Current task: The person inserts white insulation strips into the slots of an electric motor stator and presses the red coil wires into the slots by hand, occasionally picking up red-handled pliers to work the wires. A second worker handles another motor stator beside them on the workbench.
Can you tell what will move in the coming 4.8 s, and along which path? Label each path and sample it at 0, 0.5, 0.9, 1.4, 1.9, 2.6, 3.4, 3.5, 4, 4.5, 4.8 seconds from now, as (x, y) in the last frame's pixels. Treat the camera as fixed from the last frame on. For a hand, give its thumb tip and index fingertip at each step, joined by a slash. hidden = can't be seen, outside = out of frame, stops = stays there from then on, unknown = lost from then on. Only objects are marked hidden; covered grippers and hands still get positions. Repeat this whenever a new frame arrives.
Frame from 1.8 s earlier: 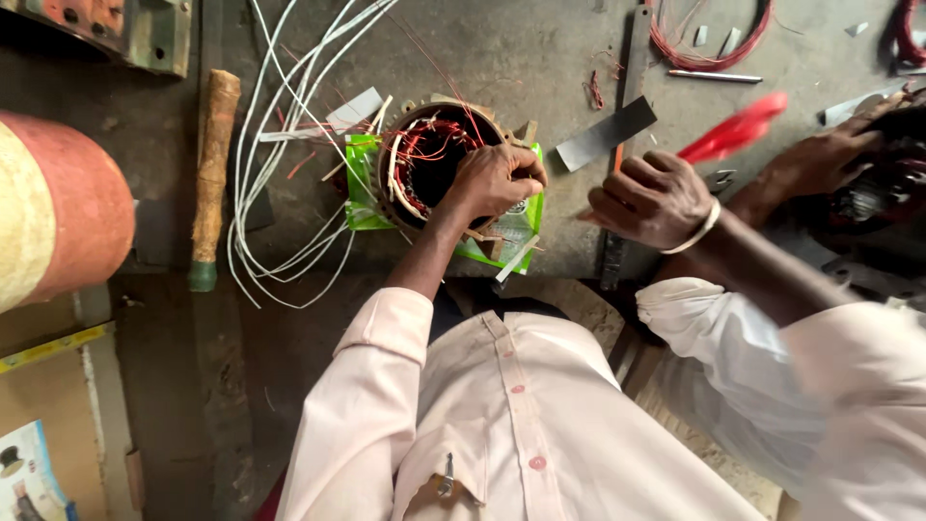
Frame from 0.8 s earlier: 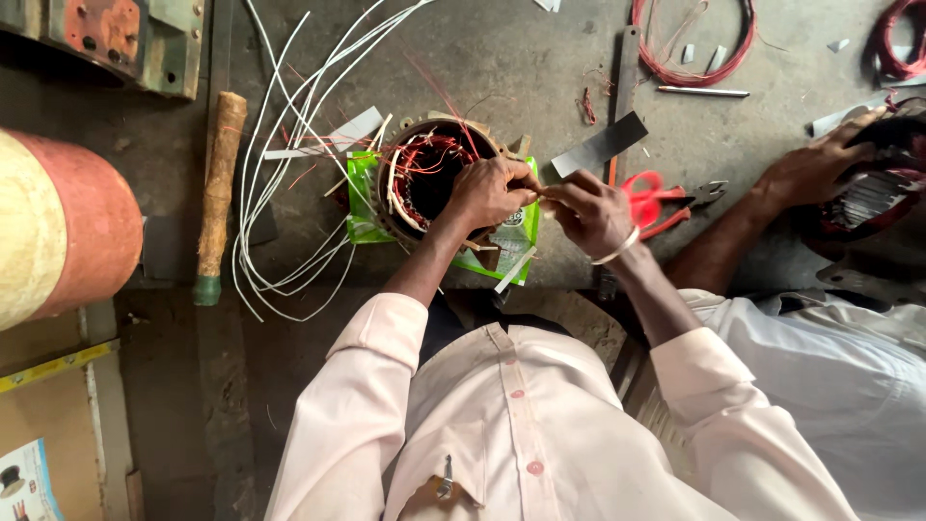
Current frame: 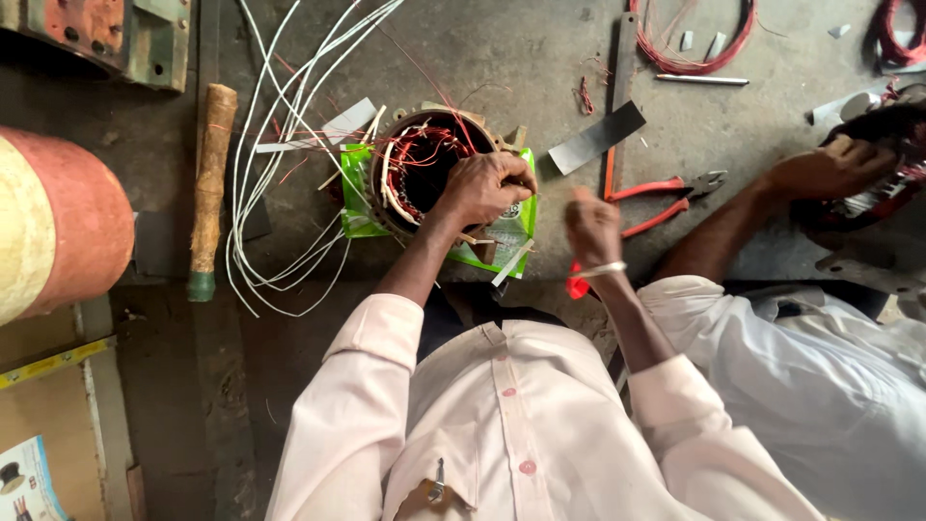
red-handled scissors: (579, 275) (649, 172) (644, 118) (656, 233) (577, 293) (556, 294) (632, 184) (619, 155) (612, 119) (611, 116) (679, 131)
left hand: (529, 195)/(530, 186) (526, 199)/(529, 189) (524, 199)/(526, 187) (522, 203)/(526, 194) (511, 202)/(516, 196) (517, 199)/(517, 190) (515, 205)/(521, 195) (513, 205)/(520, 194) (518, 203)/(521, 189) (525, 201)/(530, 190) (527, 198)/(533, 192)
right hand: (576, 187)/(570, 217) (554, 223)/(580, 198) (559, 217)/(579, 196) (570, 246)/(567, 217) (543, 223)/(545, 209) (549, 214)/(546, 205) (542, 224)/(558, 199) (539, 223)/(551, 201) (542, 220)/(532, 182) (543, 216)/(541, 185) (568, 203)/(587, 186)

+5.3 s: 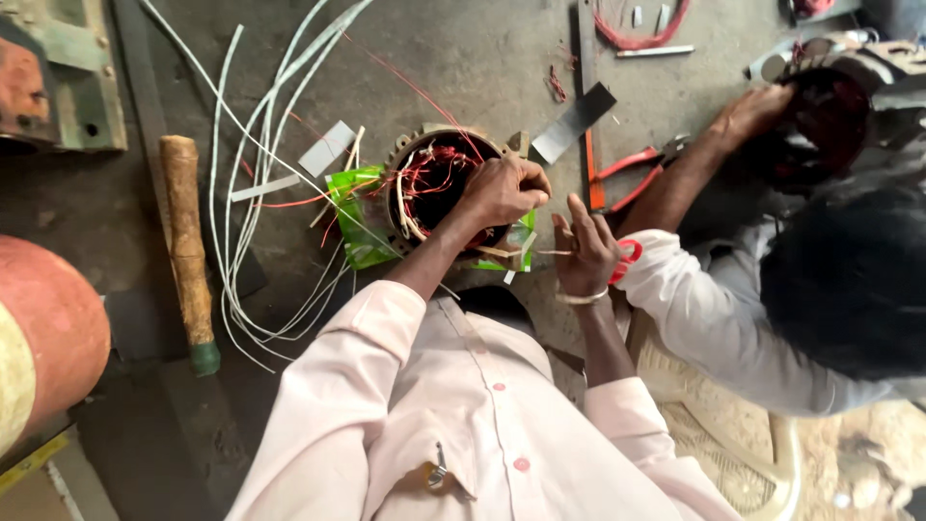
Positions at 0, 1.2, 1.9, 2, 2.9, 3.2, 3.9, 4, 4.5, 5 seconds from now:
red-handled scissors: (621, 260) (609, 202) (620, 287) (576, 313) (608, 263) (656, 196) (672, 99) (660, 111) (599, 289) (559, 241)
left hand: (542, 199)/(545, 191) (561, 193)/(566, 192) (554, 199)/(562, 196) (554, 201)/(562, 196) (551, 209)/(558, 200) (548, 212)/(554, 207) (557, 202)/(567, 199) (555, 201)/(568, 199) (551, 203)/(554, 202) (555, 201)/(539, 197)
right hand: (557, 218)/(574, 196) (570, 189)/(593, 175) (639, 185)/(612, 204) (592, 231)/(578, 239) (597, 218)/(602, 224) (565, 233)/(599, 217) (601, 226)/(598, 188) (593, 220)/(591, 184) (612, 187)/(600, 225) (574, 170)/(565, 163)

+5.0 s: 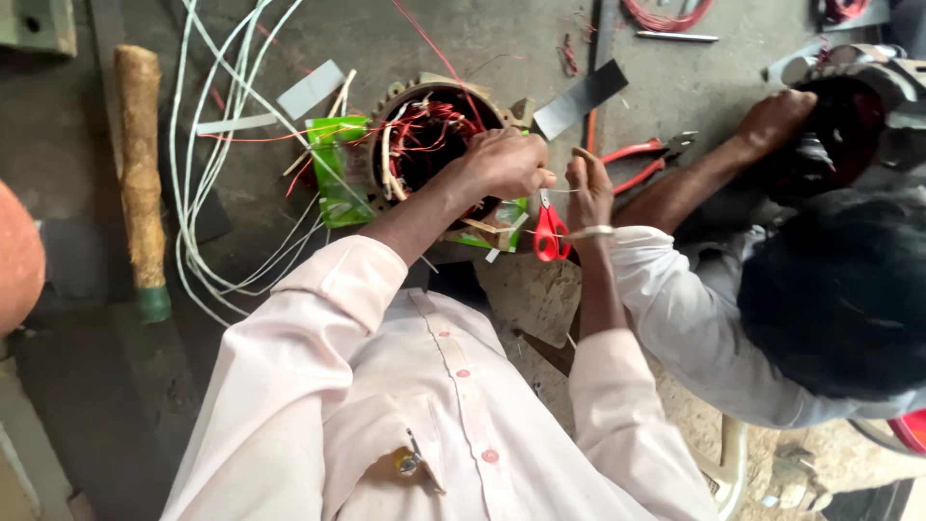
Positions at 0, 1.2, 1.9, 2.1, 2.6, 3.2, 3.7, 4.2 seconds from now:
left hand: (550, 181)/(534, 175) (528, 193)/(533, 177) (524, 185)/(537, 185) (521, 190)/(537, 192) (534, 178)/(542, 176) (532, 194)/(535, 186) (535, 184)/(537, 183) (545, 190)/(535, 180)
right hand: (575, 151)/(566, 143) (553, 176)/(569, 145) (556, 175)/(564, 159) (557, 176)/(561, 163) (570, 172)/(570, 163) (559, 203)/(563, 199) (558, 182)/(559, 186) (556, 192)/(576, 175)

